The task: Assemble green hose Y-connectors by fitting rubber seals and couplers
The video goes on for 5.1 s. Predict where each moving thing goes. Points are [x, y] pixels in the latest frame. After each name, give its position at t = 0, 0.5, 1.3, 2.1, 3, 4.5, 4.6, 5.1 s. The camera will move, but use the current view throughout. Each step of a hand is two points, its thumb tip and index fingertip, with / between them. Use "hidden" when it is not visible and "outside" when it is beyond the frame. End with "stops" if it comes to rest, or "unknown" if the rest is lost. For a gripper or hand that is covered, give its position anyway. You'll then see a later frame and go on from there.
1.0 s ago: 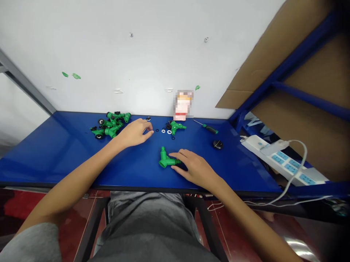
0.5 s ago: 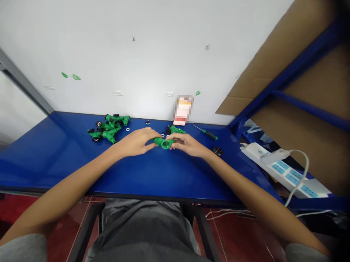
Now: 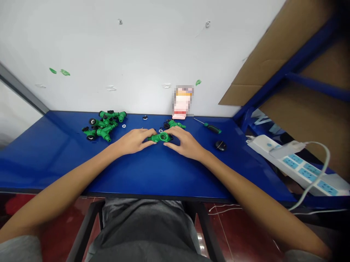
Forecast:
bare green Y-connector body: [162, 137] [159, 140] [157, 146] stops
black round coupler cap: [166, 125] [166, 125] [166, 125] [163, 121] [157, 127] [153, 128] stops
small white seal ring: [161, 130] [161, 130] hidden [154, 127] stops
left hand: [156, 142]/[156, 138] [155, 147]/[155, 140] [154, 136]/[161, 131] [154, 131]/[153, 129] [156, 130]/[154, 131] [155, 129]/[151, 126] stops
right hand: [164, 144]/[161, 136] [162, 145]/[168, 149] [167, 134]/[164, 129] [162, 126]/[164, 125] [154, 134]/[153, 124] stops

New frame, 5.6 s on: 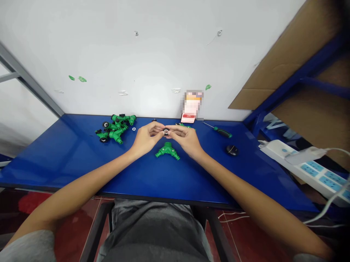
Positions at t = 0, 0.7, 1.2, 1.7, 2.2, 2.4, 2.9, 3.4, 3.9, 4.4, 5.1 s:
black round coupler cap: [166, 132] [167, 132] [169, 136] [165, 136] [166, 138] [167, 138] [167, 136] [168, 139] [166, 134] [166, 132] [168, 139]
left hand: [165, 134]/[164, 130] [169, 136]/[169, 129] [173, 141]/[173, 134] [170, 138]/[166, 137] [170, 140]/[168, 138] [170, 141]/[168, 140] [170, 138]/[168, 134] [165, 139]/[170, 138] [167, 137]/[168, 133] [166, 136]/[170, 130] [166, 140]/[173, 137]
right hand: [166, 133]/[163, 129] [166, 132]/[165, 127] [167, 137]/[165, 133] [165, 136]/[163, 136] [163, 142]/[165, 139] [163, 142]/[167, 140] [169, 135]/[166, 136] [165, 141]/[165, 139] [166, 138]/[167, 137] [164, 139]/[168, 136] [167, 141]/[166, 141]

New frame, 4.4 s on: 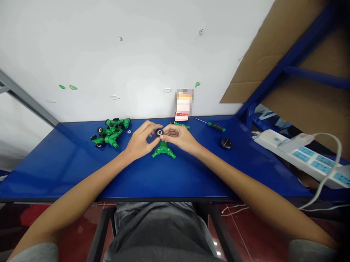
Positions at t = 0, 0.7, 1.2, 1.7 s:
black round coupler cap: [159, 132] [162, 139] [153, 127] [140, 132]
small white seal ring: [159, 132] [155, 129] [153, 127] hidden
left hand: [159, 136]/[163, 129] [160, 140]/[166, 137] [152, 131]/[155, 125] [136, 134]/[144, 129]
right hand: [158, 139]/[161, 136] [161, 141]/[160, 141] [163, 131]/[160, 131] [177, 125]/[173, 128]

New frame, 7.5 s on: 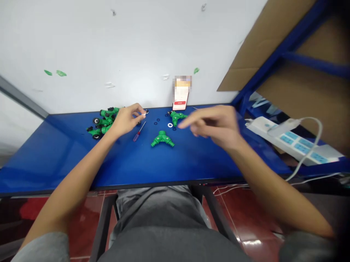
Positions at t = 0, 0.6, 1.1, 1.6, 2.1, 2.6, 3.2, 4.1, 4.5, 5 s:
bare green Y-connector body: [177, 118] [177, 118] [177, 118] [177, 118] [177, 118] [179, 118] [182, 120] [183, 120] [186, 121] [187, 117]
small white seal ring: [144, 115] [145, 117] [147, 117] [140, 115] [140, 115] [146, 120] [145, 119] [147, 121] [144, 116] [137, 109]
left hand: [144, 116]/[143, 115] [148, 120]/[149, 117] [148, 120]/[146, 118] [141, 117]/[139, 116] [139, 117]/[143, 115] [144, 123]/[147, 122] [143, 121]/[147, 120] [146, 122]/[147, 122] [144, 118]/[146, 116] [137, 111]/[137, 109]
right hand: [188, 125]/[177, 124] [176, 116]/[169, 118] [171, 126]/[166, 124] [170, 125]/[167, 124] [188, 108]/[182, 109] [181, 122]/[176, 117] [200, 104]/[197, 105] [183, 125]/[177, 118] [191, 120]/[178, 117] [176, 120]/[169, 118]

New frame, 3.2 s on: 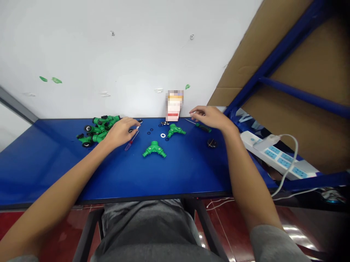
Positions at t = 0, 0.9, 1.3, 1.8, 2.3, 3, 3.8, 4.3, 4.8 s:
black round coupler cap: [131, 131] [131, 131] [131, 131] [131, 131] [131, 131] [131, 131] [130, 130] [128, 125] [128, 122]
small white seal ring: hidden hidden hidden [131, 131] [131, 131] hidden hidden [129, 125] [128, 122]
small white seal ring: [138, 127] [139, 129] [137, 125] [130, 117] [130, 117] [130, 127] hidden hidden hidden
left hand: [136, 129]/[140, 128] [139, 131]/[139, 131] [137, 127]/[139, 125] [130, 120]/[130, 118] [131, 119]/[129, 119] [131, 128]/[131, 128] [129, 133]/[133, 131] [128, 128]/[131, 125] [130, 125]/[130, 120]
right hand: [191, 116]/[188, 117] [175, 135]/[170, 128] [183, 130]/[171, 127] [168, 130]/[161, 127] [160, 136]/[154, 129] [162, 134]/[155, 131] [161, 134]/[156, 135] stops

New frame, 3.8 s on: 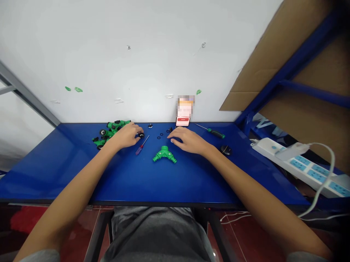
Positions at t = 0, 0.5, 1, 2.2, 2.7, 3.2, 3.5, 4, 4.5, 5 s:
black round coupler cap: [141, 135] [139, 129] [139, 126] [141, 134] stops
small white seal ring: hidden hidden hidden [137, 138] [149, 141] [152, 137] stops
green Y-connector with black couplers: [100, 143] [100, 143] [100, 143] [100, 143] [100, 143] [100, 143] [100, 143] [100, 140] [121, 129] [147, 134]
left hand: [139, 137]/[143, 136] [138, 133]/[142, 130] [141, 130]/[141, 125] [136, 140]/[136, 138] [148, 143]/[147, 142] [148, 136]/[148, 134] [152, 140]/[153, 138] [104, 137]/[102, 131] [125, 128]/[124, 123] [151, 134]/[153, 129]
right hand: [172, 140]/[166, 140] [172, 139]/[167, 140] [173, 139]/[167, 139] [173, 138]/[168, 139] [173, 139]/[167, 140] [173, 139]/[167, 140] [172, 139]/[167, 140] [174, 136]/[168, 137] [168, 138]/[159, 136] [162, 145]/[149, 131]

